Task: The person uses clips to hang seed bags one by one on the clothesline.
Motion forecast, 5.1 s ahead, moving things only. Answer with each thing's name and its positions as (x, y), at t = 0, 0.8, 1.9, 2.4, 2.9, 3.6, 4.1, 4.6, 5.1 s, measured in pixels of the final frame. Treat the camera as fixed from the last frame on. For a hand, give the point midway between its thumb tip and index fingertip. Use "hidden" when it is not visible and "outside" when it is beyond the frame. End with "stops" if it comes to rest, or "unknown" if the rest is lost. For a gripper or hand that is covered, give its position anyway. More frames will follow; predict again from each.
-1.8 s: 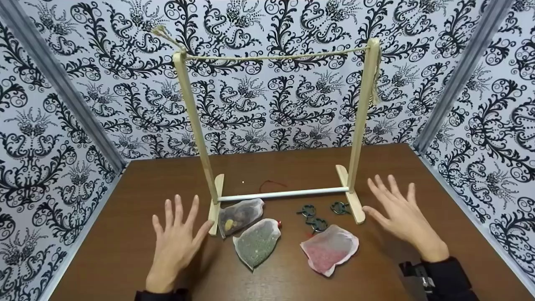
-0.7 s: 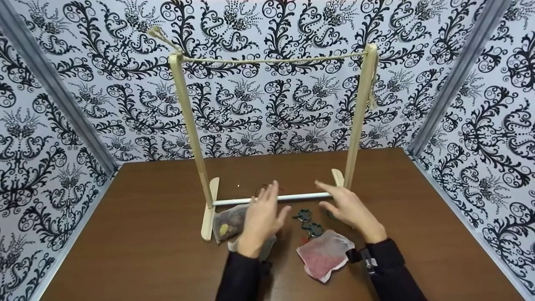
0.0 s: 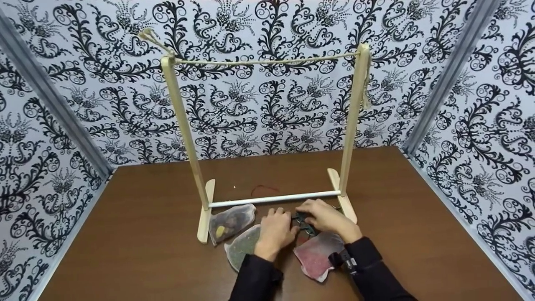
dark green ring clip: (299, 219) (298, 221) (297, 217) (296, 216) (295, 216) (289, 215) (286, 216) (288, 219) (289, 222)
left hand: (295, 225) (293, 226) (289, 222) (292, 220) (290, 219) (283, 218) (280, 222) (282, 223) (283, 226)
right hand: (304, 217) (303, 220) (300, 219) (297, 221) (296, 220) (312, 219) (336, 239) (342, 244) (334, 236)

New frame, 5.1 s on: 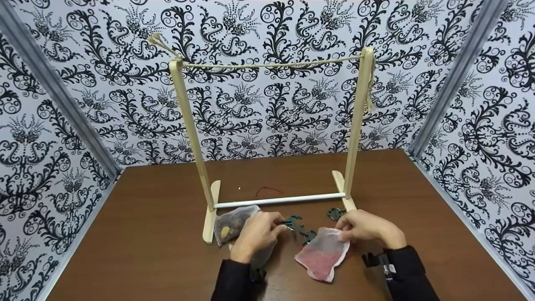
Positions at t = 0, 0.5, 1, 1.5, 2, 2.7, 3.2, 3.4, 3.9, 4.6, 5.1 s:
mesh bag of red seeds: (323, 253) (325, 237) (331, 189) (331, 152) (328, 123) (323, 95) (323, 90) (321, 88) (319, 90) (323, 93) (326, 99)
dark green ring clip: (293, 223) (289, 216) (284, 199) (286, 160) (292, 108) (300, 62) (307, 61) (304, 60) (310, 61) (324, 64) (325, 68)
left hand: (287, 227) (283, 222) (277, 204) (281, 165) (283, 116) (291, 70) (296, 69) (296, 64) (298, 63) (316, 62) (322, 60)
right hand: (338, 238) (333, 217) (345, 180) (348, 140) (348, 107) (345, 77) (345, 71) (344, 70) stops

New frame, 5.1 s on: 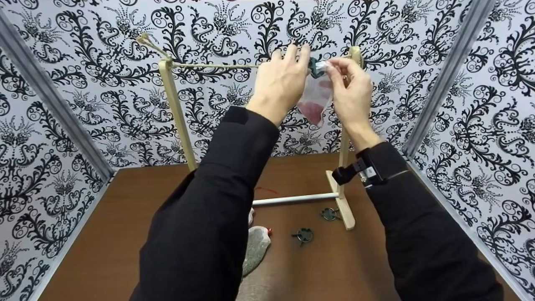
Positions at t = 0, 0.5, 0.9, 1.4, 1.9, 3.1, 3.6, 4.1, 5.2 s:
mesh bag of red seeds: (315, 98) (314, 102) (317, 106) (315, 107) (314, 101) (307, 106) stops
dark green ring clip: (315, 68) (315, 71) (316, 76) (314, 79) (315, 74) stops
left hand: (311, 60) (310, 60) (317, 63) (312, 79) (304, 94) (284, 145) (288, 197) (299, 231) (297, 240)
right hand: (329, 68) (327, 72) (326, 77) (324, 82) (324, 96) (323, 143) (319, 183) (310, 209) (304, 237)

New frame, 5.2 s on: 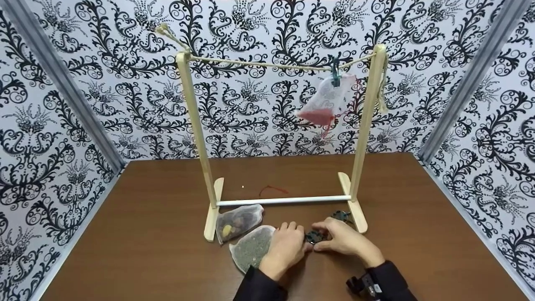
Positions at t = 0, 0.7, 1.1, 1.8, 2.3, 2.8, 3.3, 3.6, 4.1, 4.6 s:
dark green ring clip: (313, 237) (312, 239) (311, 239) (310, 233) (305, 228) (297, 224) (293, 216) (281, 212) (265, 208) (264, 208)
left hand: (307, 242) (307, 247) (306, 245) (302, 237) (298, 230) (291, 228) (285, 219) (274, 216) (260, 213) (258, 213)
right hand: (314, 240) (312, 243) (312, 242) (310, 236) (305, 231) (297, 226) (292, 219) (284, 215) (274, 234) (274, 245)

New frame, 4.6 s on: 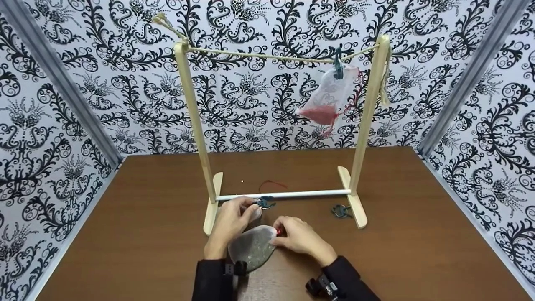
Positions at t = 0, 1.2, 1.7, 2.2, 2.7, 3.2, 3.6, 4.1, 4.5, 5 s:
mesh bag of green seeds: (253, 247) (273, 231) (285, 218) (287, 211) (291, 209) (282, 188) (287, 161) (285, 129) (282, 112) (274, 99)
dark green ring clip: (264, 202) (260, 199) (259, 194) (257, 190) (257, 187) (254, 186) (247, 170) (257, 123) (267, 86) (269, 61)
left hand: (258, 207) (254, 204) (252, 200) (249, 196) (249, 193) (246, 191) (239, 176) (246, 126) (257, 89) (257, 62)
right hand: (275, 240) (288, 219) (291, 207) (292, 201) (293, 196) (291, 173) (294, 142) (298, 107) (299, 88) (292, 74)

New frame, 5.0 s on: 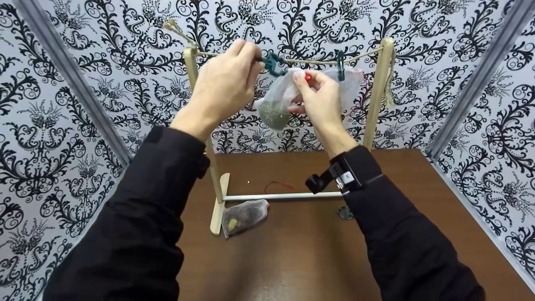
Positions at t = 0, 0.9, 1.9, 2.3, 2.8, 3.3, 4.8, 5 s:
mesh bag of green seeds: (278, 101) (278, 93) (285, 100) (290, 107) (292, 109) (292, 110) (284, 113) (284, 113)
dark green ring clip: (274, 64) (281, 63) (287, 72) (287, 74) (287, 76) stops
left hand: (263, 66) (271, 56) (287, 72) (291, 70) (296, 91) (284, 96) (300, 165) (308, 175)
right hand: (297, 77) (296, 67) (297, 73) (293, 83) (296, 89) (298, 99) (349, 188) (350, 195)

